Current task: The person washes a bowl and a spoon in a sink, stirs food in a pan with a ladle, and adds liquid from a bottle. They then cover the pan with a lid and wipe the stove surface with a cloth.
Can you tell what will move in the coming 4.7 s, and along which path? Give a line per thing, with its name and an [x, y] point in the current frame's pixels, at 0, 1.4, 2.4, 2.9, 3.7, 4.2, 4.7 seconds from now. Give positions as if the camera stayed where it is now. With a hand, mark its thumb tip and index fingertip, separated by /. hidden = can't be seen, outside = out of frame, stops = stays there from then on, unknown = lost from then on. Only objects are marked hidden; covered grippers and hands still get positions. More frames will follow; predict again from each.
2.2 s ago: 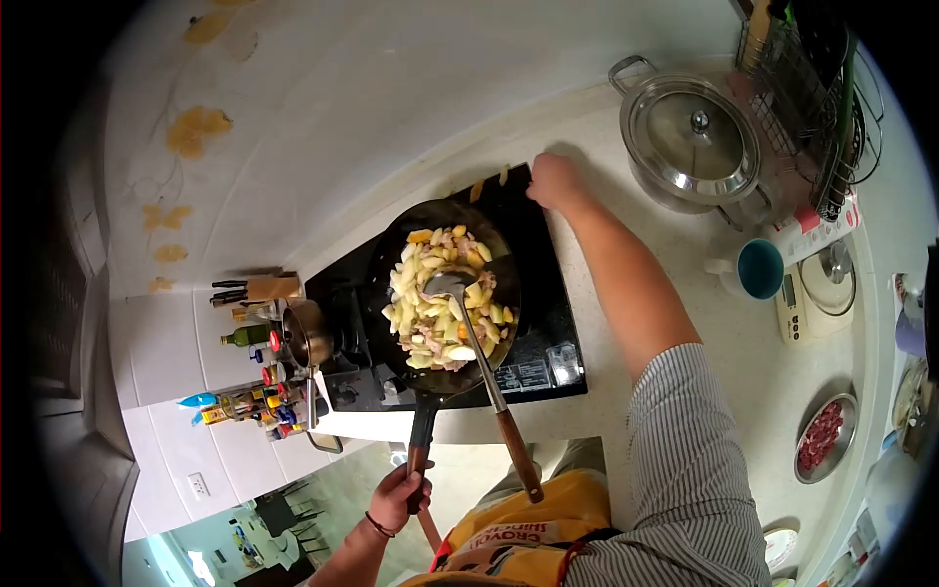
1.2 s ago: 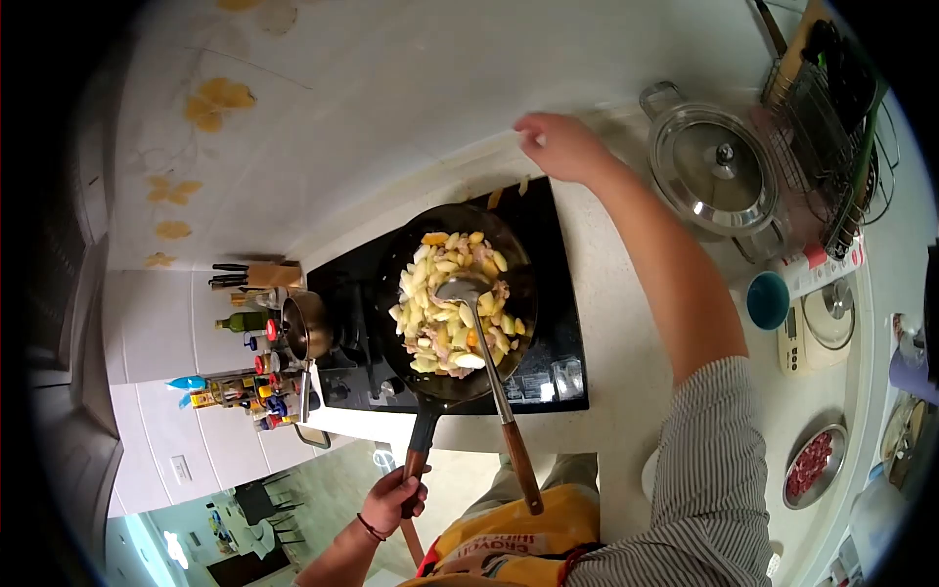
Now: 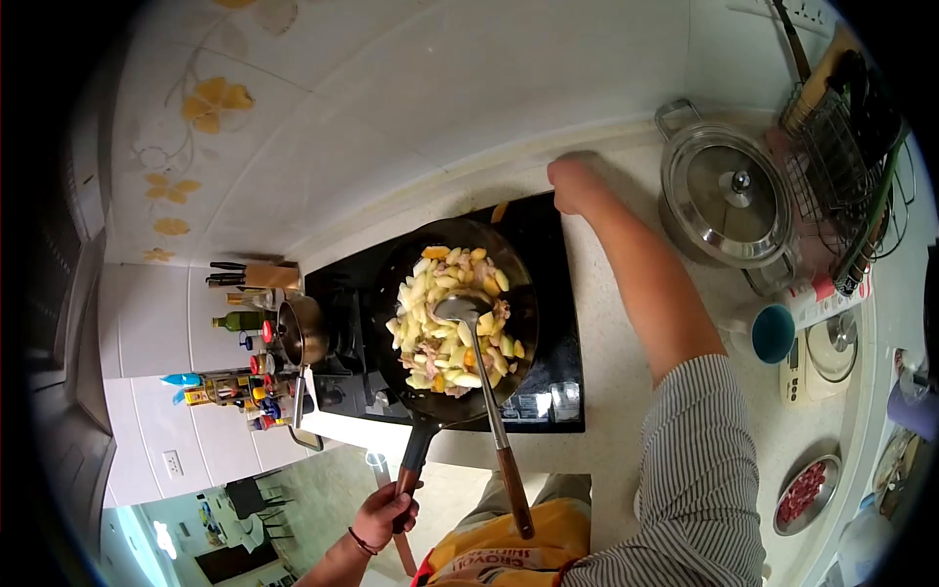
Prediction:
black wok with wooden handle: [456, 321] [453, 321] [452, 352] [459, 361] stops
orange food slice: [499, 211] [489, 146] hidden hidden hidden hidden hidden
left hand: [407, 494]/[419, 487] [407, 495]/[419, 486] [391, 524]/[421, 526] [374, 530]/[414, 549] outside outside/[481, 573] outside/[475, 575]
right hand: [563, 194]/[558, 181] [493, 150]/[500, 149] outside outside outside outside outside

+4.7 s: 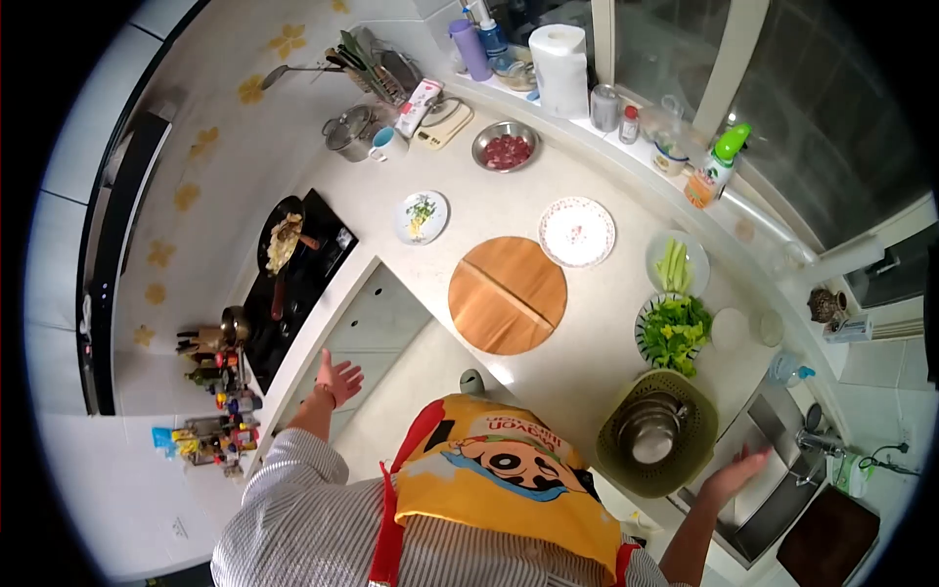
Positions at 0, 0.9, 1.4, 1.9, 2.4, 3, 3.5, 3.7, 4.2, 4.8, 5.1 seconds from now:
grey cloth: hidden hidden hidden hidden hidden hidden [737, 502] [740, 505] [751, 464] [760, 392] [439, 178]
left hand: [325, 349]/[351, 362] [409, 344]/[411, 343] [454, 469]/[459, 465] [423, 527]/[419, 528] [447, 520]/[443, 515] [428, 509]/[426, 503] [442, 524]/[437, 517] [438, 527]/[433, 522] [404, 498]/[402, 493] [365, 482]/[368, 483] [316, 426]/[319, 425]
right hand: [760, 458]/[768, 446] [664, 547]/[684, 551] [804, 502]/[820, 497] [826, 459]/[834, 451] [730, 504]/[739, 496] [737, 489]/[738, 492] [737, 495]/[736, 500] [733, 500]/[733, 507] [738, 496]/[735, 500] [740, 396]/[755, 390] [368, 202]/[370, 184]

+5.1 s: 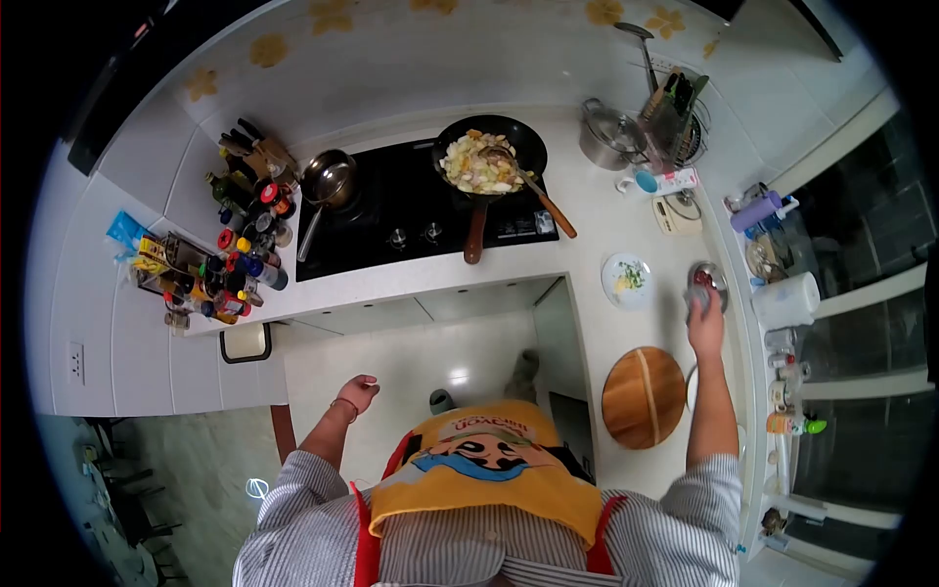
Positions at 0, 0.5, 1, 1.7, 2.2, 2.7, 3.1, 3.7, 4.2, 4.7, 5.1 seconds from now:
black wok with wooden handle: [490, 156] [490, 156] [488, 152] [483, 148] [481, 144] [479, 139] [475, 135] [474, 129] stops
metal ladle with wooden handle: [528, 182] [525, 177] [526, 158] [521, 165] [506, 155] [533, 158] [512, 167] [506, 152] [534, 150] [519, 156] [532, 147]
grey cloth: [697, 298] [585, 174] stops
silver stove knob: [433, 233] [433, 233] [433, 233] [433, 233] [433, 233] [433, 233] [433, 233] [433, 233] [433, 233] [427, 218] [427, 205]
left hand: [378, 388]/[375, 383] [447, 260]/[448, 259] [486, 225]/[486, 231] [487, 225]/[486, 232] [486, 227]/[484, 233] [487, 226]/[485, 232] [486, 226]/[485, 232] [487, 227]/[486, 232] [451, 225]/[447, 218] [443, 218]/[430, 219] [509, 219]/[510, 231]
right hand: [698, 301]/[707, 288] [550, 210]/[558, 186] [549, 171]/[544, 161] [547, 169]/[545, 165] [523, 157]/[522, 150] [567, 154]/[557, 146] [543, 173]/[539, 165] [523, 159]/[521, 152] [571, 145]/[559, 135] [547, 167]/[544, 156] [576, 149]/[565, 139]

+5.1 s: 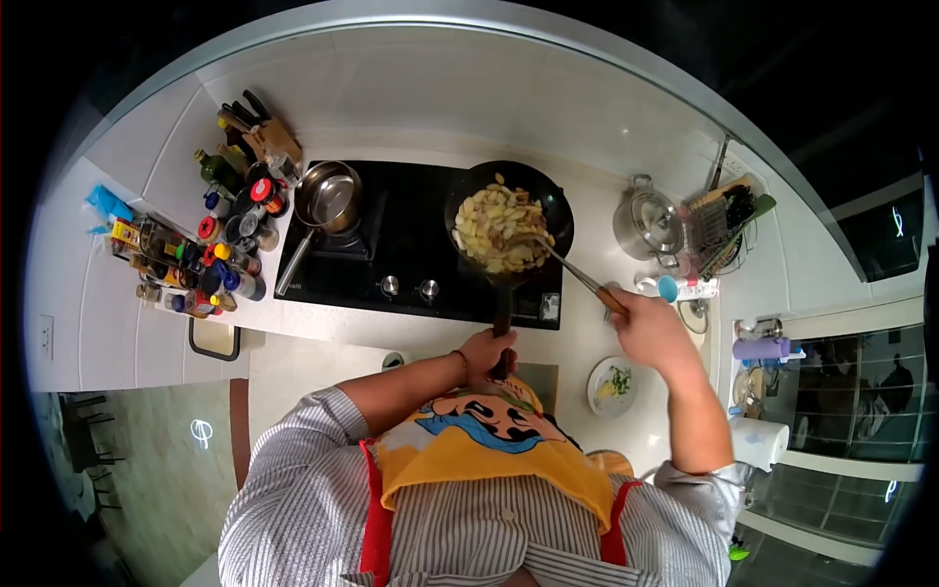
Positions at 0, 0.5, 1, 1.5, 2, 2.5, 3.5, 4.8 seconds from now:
metal ladle with wooden handle: [568, 266] [536, 266] [564, 244] [536, 261] [556, 261] [571, 229] [577, 276] [528, 235]
left hand: [515, 334]/[512, 344] [494, 331]/[491, 340] [480, 332]/[479, 339] stops
right hand: [620, 316]/[613, 290] [572, 312]/[571, 289] [596, 300]/[598, 277] [566, 296]/[565, 272] [584, 303]/[580, 282] [588, 274]/[594, 257] [627, 313]/[619, 299] [564, 285]/[562, 264]

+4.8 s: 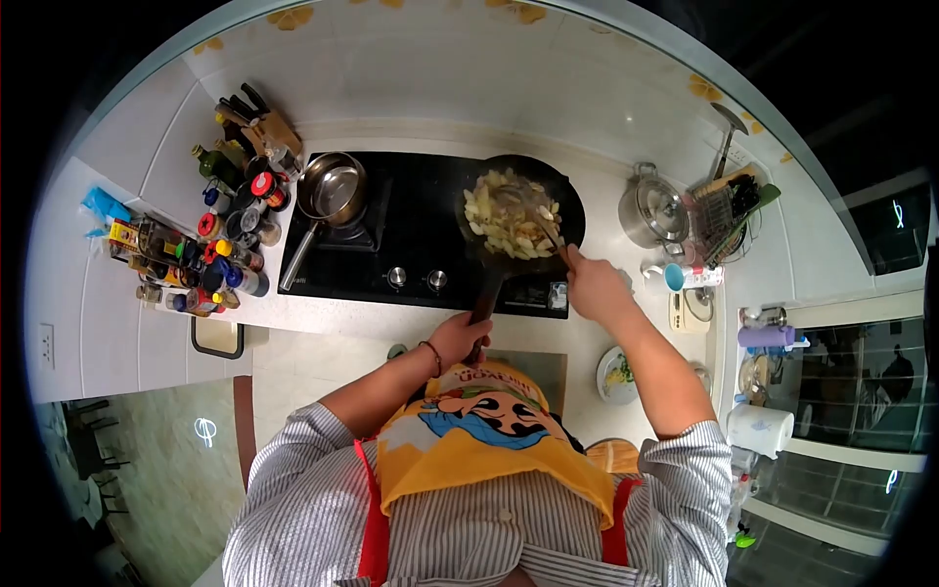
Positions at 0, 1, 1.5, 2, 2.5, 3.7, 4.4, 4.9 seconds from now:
metal ladle with wooden handle: [541, 225] [568, 232] [585, 248] [597, 255] [563, 254] [558, 217] [583, 248] [597, 265]
right hand: [579, 274]/[576, 254] [609, 279]/[599, 257] [630, 288]/[622, 268] [645, 299]/[637, 273] [606, 296]/[601, 272] [574, 262]/[579, 243] [633, 293]/[620, 266] [650, 303]/[636, 280]

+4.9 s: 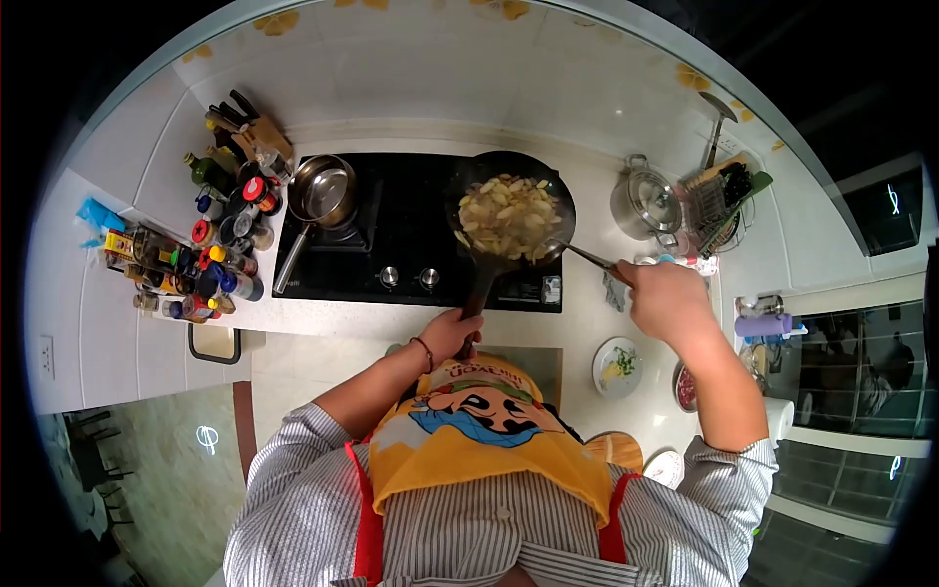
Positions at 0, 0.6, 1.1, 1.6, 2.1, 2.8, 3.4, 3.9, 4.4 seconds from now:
metal ladle with wooden handle: [585, 255] [572, 253] [540, 252] [527, 225] [522, 208] [586, 234] [572, 217] [566, 211] [526, 228]
right hand: [640, 292]/[625, 270] [634, 284]/[624, 274] [590, 275]/[590, 269] [583, 243]/[584, 256] [548, 244]/[547, 237] [624, 279]/[619, 257] [598, 276]/[599, 250] [585, 270]/[589, 247] [550, 284]/[556, 261]

